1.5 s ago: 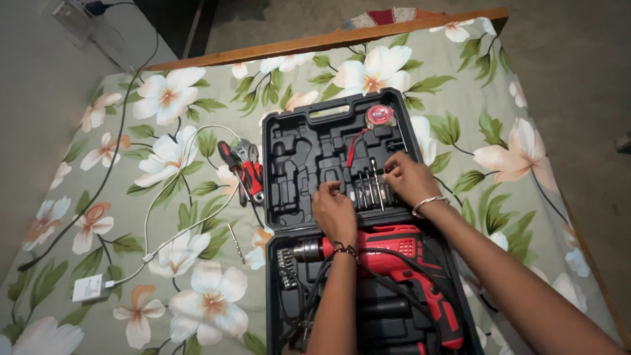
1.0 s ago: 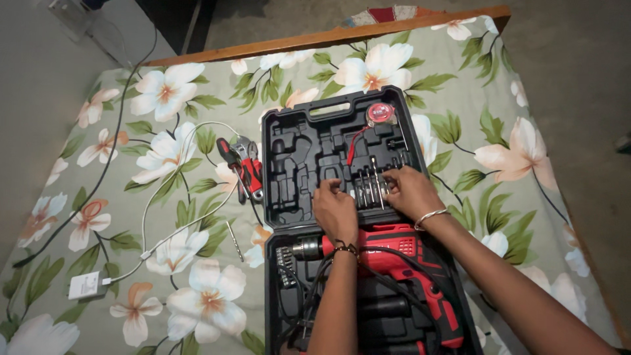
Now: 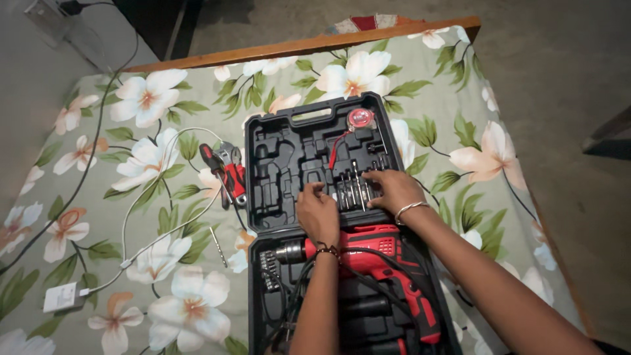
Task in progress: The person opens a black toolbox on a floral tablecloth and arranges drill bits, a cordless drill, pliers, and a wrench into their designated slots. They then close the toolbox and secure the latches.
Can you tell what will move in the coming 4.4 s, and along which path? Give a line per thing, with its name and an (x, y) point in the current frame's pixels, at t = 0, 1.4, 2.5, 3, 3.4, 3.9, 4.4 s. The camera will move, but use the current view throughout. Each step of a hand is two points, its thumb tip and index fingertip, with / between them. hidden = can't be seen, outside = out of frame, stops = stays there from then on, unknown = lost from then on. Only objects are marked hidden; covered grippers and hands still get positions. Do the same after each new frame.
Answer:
silver drill bit: (218, 246) (218, 246) hidden (215, 237) (339, 189) (347, 180) (350, 180)
left hand: (321, 196)/(319, 185) (325, 192)/(321, 182) (226, 234)/(222, 229) (215, 244)/(212, 238) (320, 195)/(327, 187) (343, 187)/(343, 181) (343, 174)/(337, 163)
right hand: (371, 206)/(366, 177) (380, 195)/(373, 179) (343, 198)/(339, 184) (344, 193)/(343, 183) (395, 162)/(386, 157) (399, 165)/(397, 157) (399, 172)/(392, 166)

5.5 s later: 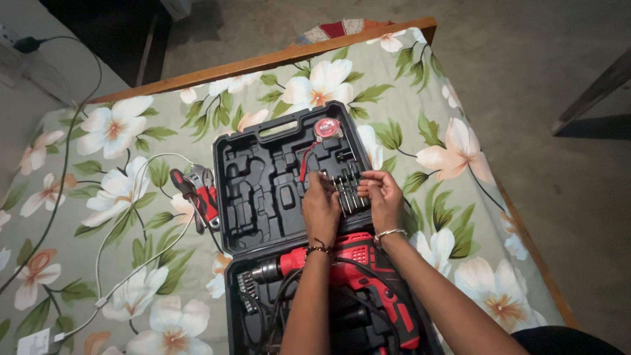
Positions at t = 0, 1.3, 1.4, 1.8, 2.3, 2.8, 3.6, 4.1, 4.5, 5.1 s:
silver drill bit: (335, 193) (323, 199) stops
left hand: (336, 194)/(326, 180) (291, 195)/(281, 186) (297, 195)/(288, 185) (307, 203)/(302, 187) (309, 209)/(303, 185) (313, 205)/(304, 182) (311, 200)/(304, 183) (305, 191)/(297, 179) (309, 190)/(302, 181) (300, 188)/(290, 184)

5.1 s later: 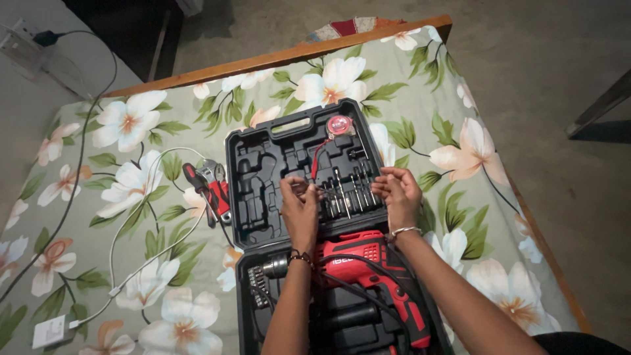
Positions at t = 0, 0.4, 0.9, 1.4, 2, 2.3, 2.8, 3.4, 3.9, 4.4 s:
left hand: (312, 185)/(302, 182) (329, 186)/(321, 178) (341, 190)/(332, 175) (371, 172)/(365, 160) (377, 206)/(371, 174) (377, 200)/(371, 170) (373, 194)/(371, 178) (309, 208)/(311, 196) (295, 228)/(295, 212) (254, 217)/(255, 211)
right hand: (391, 175)/(385, 170) (413, 170)/(402, 165) (415, 172)/(407, 165) (411, 169)/(402, 165) (409, 171)/(402, 165) (407, 172)/(401, 165) (404, 173)/(400, 164) (393, 173)/(383, 170) (372, 185)/(364, 185) (371, 187)/(363, 187)

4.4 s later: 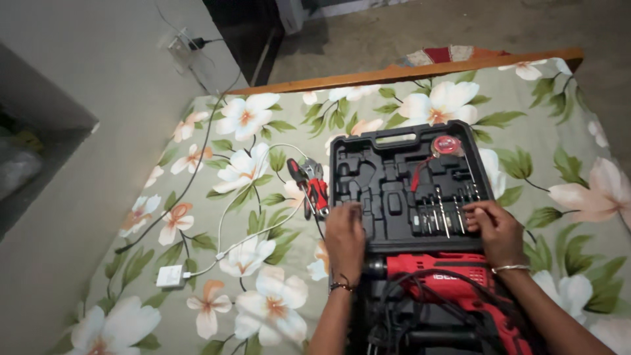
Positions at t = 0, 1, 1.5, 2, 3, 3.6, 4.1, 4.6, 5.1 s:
red and black screwdriver: (304, 189) (304, 186) (322, 183) (336, 195) (339, 190) (338, 190) (340, 184) (336, 178) (343, 180)
left hand: (356, 214)/(357, 209) (316, 199)/(308, 200) (327, 218)/(325, 211) (342, 225)/(337, 220) (339, 226)/(342, 220) (342, 220)/(345, 221) (340, 223)/(343, 210) (342, 224)/(342, 202) (344, 227)/(338, 199)
right hand: (478, 208)/(467, 207) (481, 209)/(470, 208) (480, 209)/(470, 208) (389, 214)/(386, 204) (353, 211)/(344, 187) (347, 217)/(341, 189) (350, 211)/(343, 186) (351, 210)/(333, 171) (350, 203)/(349, 188)

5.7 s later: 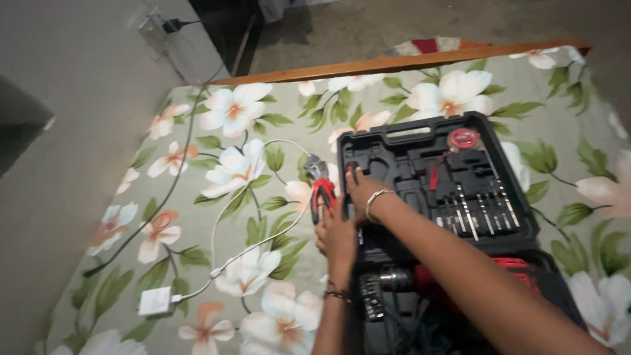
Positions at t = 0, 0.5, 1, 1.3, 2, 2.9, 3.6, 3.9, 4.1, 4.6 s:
red-handled adjustable wrench: (323, 188) (325, 185) (352, 206) (372, 206) (377, 201) (378, 198) (377, 196) (376, 197) (377, 197) (377, 204)
left hand: (351, 215)/(338, 194) (331, 202)/(319, 191) (354, 243)/(342, 220) (377, 236)/(365, 215) (379, 231)/(368, 212) (390, 236)/(377, 216) (421, 244)/(376, 210) (418, 242)/(376, 212) (407, 235)/(377, 210) (337, 220)/(322, 208)
right hand: (356, 228)/(351, 170) (356, 229)/(351, 170) (362, 205)/(362, 189) (385, 215)/(383, 197) (377, 218)/(380, 195) (374, 214)/(373, 177) (377, 200)/(370, 177) (375, 214)/(368, 180) (378, 219)/(368, 180) (387, 223)/(368, 180)

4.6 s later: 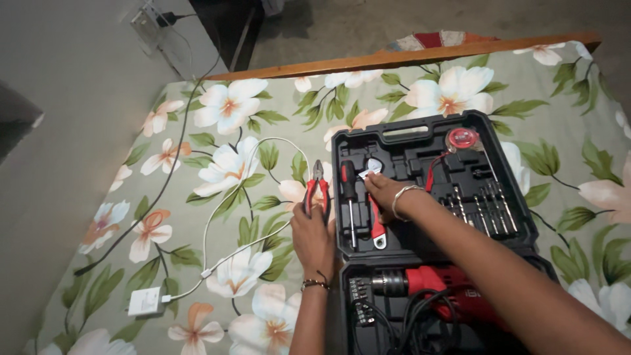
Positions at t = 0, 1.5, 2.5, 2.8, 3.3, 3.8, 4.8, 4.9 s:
red and black pliers: (317, 188) (407, 189) (403, 188) (402, 187) (402, 187) (402, 189) (424, 188) (424, 188)
left hand: (333, 220)/(318, 208) (417, 235)/(413, 218) (405, 228)/(405, 210) (402, 226)/(401, 201) (416, 225)/(403, 194) (412, 230)/(405, 192) (444, 218)/(435, 197) (483, 216)/(477, 199)
right hand: (385, 223)/(367, 179) (416, 196)/(412, 178) (410, 196)/(408, 170) (399, 201)/(408, 170) (404, 197)/(406, 171) (408, 226)/(403, 180) (458, 210)/(450, 192) (504, 200)/(495, 189)

